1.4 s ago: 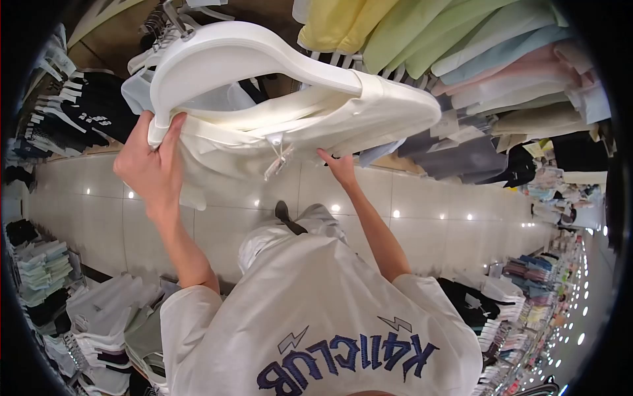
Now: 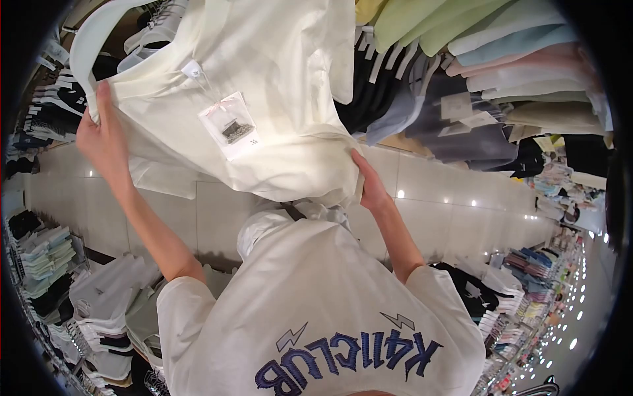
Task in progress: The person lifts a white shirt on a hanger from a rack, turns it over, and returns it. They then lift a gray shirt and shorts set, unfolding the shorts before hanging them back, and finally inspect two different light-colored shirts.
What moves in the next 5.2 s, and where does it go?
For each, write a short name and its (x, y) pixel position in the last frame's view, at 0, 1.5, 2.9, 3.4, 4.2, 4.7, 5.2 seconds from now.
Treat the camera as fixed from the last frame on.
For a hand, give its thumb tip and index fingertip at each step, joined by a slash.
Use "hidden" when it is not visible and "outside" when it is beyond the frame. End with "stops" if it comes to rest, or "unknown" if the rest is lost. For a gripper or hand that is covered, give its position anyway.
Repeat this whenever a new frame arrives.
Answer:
cream-white shirt on hanger: (262, 104) (279, 106) (293, 113) (291, 116) (291, 119) (282, 116) (282, 131)
left hand: (105, 81)/(110, 95) (110, 86)/(120, 99) (143, 97)/(146, 102) (141, 92)/(142, 101) (146, 93)/(148, 99) (146, 103)/(148, 108) (226, 117)/(186, 129)
right hand: (354, 150)/(331, 150) (357, 154)/(348, 145) (352, 140)/(344, 137) (371, 137)/(362, 128) (328, 169)/(323, 156) (339, 137)/(344, 125) (374, 122)/(378, 96)

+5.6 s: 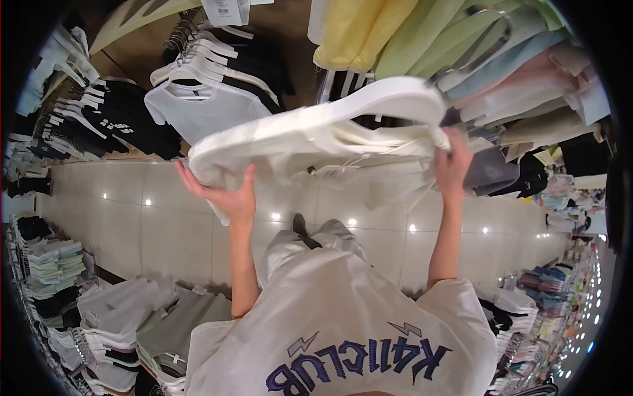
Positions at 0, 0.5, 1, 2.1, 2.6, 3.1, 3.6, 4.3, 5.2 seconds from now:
cream-white shirt on hanger: (321, 153) (373, 129) (404, 148) (421, 165) (418, 182) (442, 192) (448, 187) (462, 191) (464, 252)
left hand: (257, 164)/(204, 166) (304, 181)/(304, 179) (276, 174)/(286, 174) (314, 203)/(306, 191) (340, 221)/(317, 195) (358, 199)/(325, 174) (336, 193)/(335, 199) (361, 236)/(348, 197) (373, 265)/(382, 261)
right hand: (440, 141)/(440, 129) (494, 143)/(495, 140) (515, 162)/(513, 161) (515, 189)/(517, 189) (508, 213)/(516, 209) (512, 230)/(520, 227) (525, 237)/(530, 235) (521, 226)/(515, 231) (499, 196)/(497, 193)

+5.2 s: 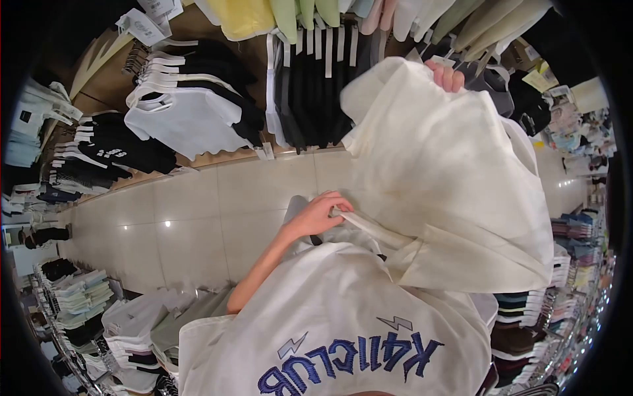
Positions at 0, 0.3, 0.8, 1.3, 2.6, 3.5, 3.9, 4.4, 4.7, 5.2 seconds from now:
cream-white shirt on hanger: (440, 178) (447, 180) (434, 193) (442, 217) (395, 171) (415, 105) (432, 95) (436, 99) (458, 64) (458, 64)
left hand: (340, 218)/(349, 211) (341, 177)/(337, 154) (310, 149)/(311, 148) (369, 171)/(371, 167) (364, 120)/(370, 97) (397, 109)/(388, 89) (406, 108)/(392, 87) (420, 114)/(407, 92) (423, 119)/(410, 97) (464, 160)/(457, 156)
right hand: (461, 98)/(456, 94) (469, 102)/(465, 99) (445, 110)/(440, 111) (391, 146)/(383, 148) (439, 187)/(450, 193) (419, 85)/(420, 86) (416, 73)/(418, 73) (423, 85)/(422, 81) (434, 113)/(437, 103) (498, 124)/(502, 119)

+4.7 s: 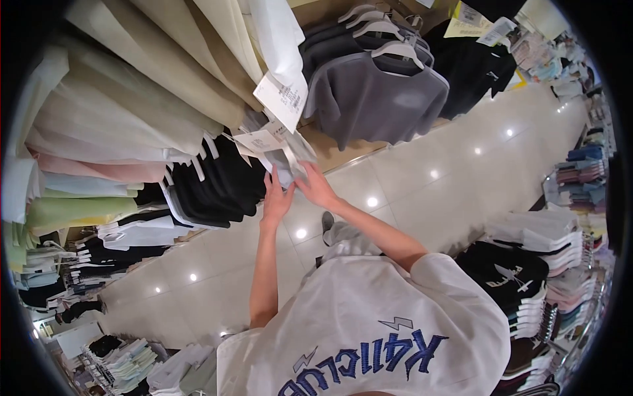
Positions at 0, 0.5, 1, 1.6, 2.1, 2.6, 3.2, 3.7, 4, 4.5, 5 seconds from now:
gray shirt and shorts set on linked hangers: (376, 99) (376, 99) (388, 93) (389, 95) (387, 94) (393, 89) (406, 106) (414, 146) (409, 156) (399, 157) (439, 137)
left hand: (293, 185)/(272, 166) (356, 215)/(352, 208) (379, 79)/(360, 59) (369, 65)/(352, 52) (363, 59)/(351, 46) (363, 62)/(356, 56) (389, 103)/(379, 100) (435, 168)/(425, 181) (437, 193)/(427, 204) (465, 190)/(451, 174) (412, 196)/(411, 198)
right hand: (299, 176)/(302, 159) (419, 125)/(425, 114) (439, 86)/(448, 72) (446, 84)/(449, 83) (446, 80)/(449, 79) (449, 70)/(452, 68) (455, 76)/(455, 72) (439, 90)/(437, 82) (430, 97)/(431, 82) (436, 160)/(435, 157) (487, 133)/(490, 132)

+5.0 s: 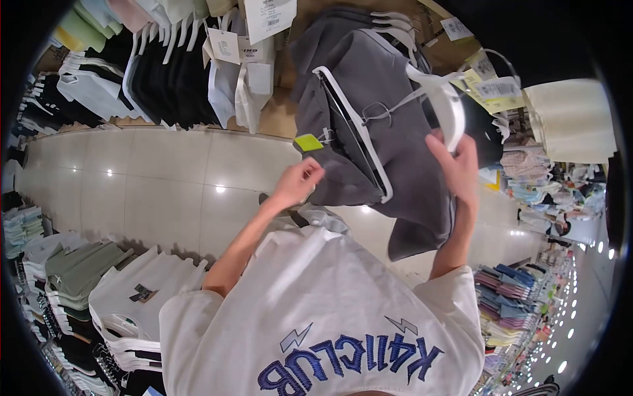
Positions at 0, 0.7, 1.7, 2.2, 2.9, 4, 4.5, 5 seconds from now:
gray shirt and shorts set on linked hangers: (381, 134) (407, 121) (392, 97) (385, 94) (391, 96) (401, 119) (382, 120) (377, 118)
left hand: (323, 174)/(321, 176) (305, 135)/(284, 101) (268, 135)/(271, 138) (264, 144)/(273, 139) (281, 158)/(279, 156) (329, 212)/(325, 197) (331, 243)/(331, 233) (287, 158)/(278, 139)
right hand: (428, 139)/(431, 145) (523, 110)/(532, 102) (551, 85)/(554, 78) (548, 71)/(548, 56) (543, 62)/(544, 44) (486, 69)/(495, 63) (498, 75)/(507, 80) (483, 80)/(495, 71)

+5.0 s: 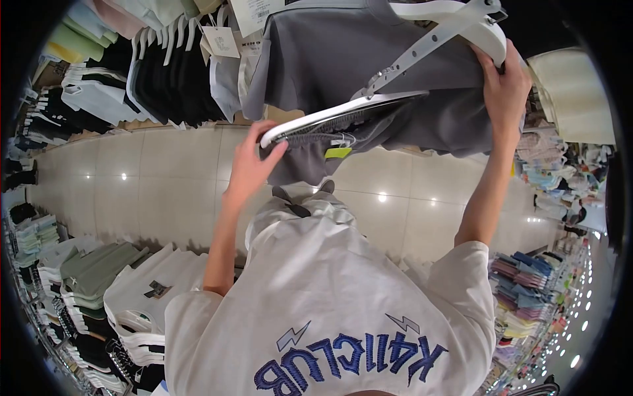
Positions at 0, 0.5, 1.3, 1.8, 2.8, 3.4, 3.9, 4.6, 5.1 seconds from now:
gray shirt and shorts set on linked hangers: (371, 94) (381, 98) (367, 91) (330, 80) (301, 73) (332, 74) (340, 86) (337, 91) (336, 91)
left hand: (285, 144)/(274, 125) (334, 74)/(325, 19) outside outside outside outside/(146, 5) (226, 26)/(183, 28) (258, 57)/(225, 67) (254, 66)/(222, 75)
right hand: (480, 46)/(491, 36) (452, 57)/(476, 55) (421, 151)/(446, 149) (348, 142)/(366, 130) (351, 142)/(352, 138) (393, 146)/(381, 146) (394, 136)/(385, 130) (405, 118)/(403, 111) (393, 115)/(395, 101)

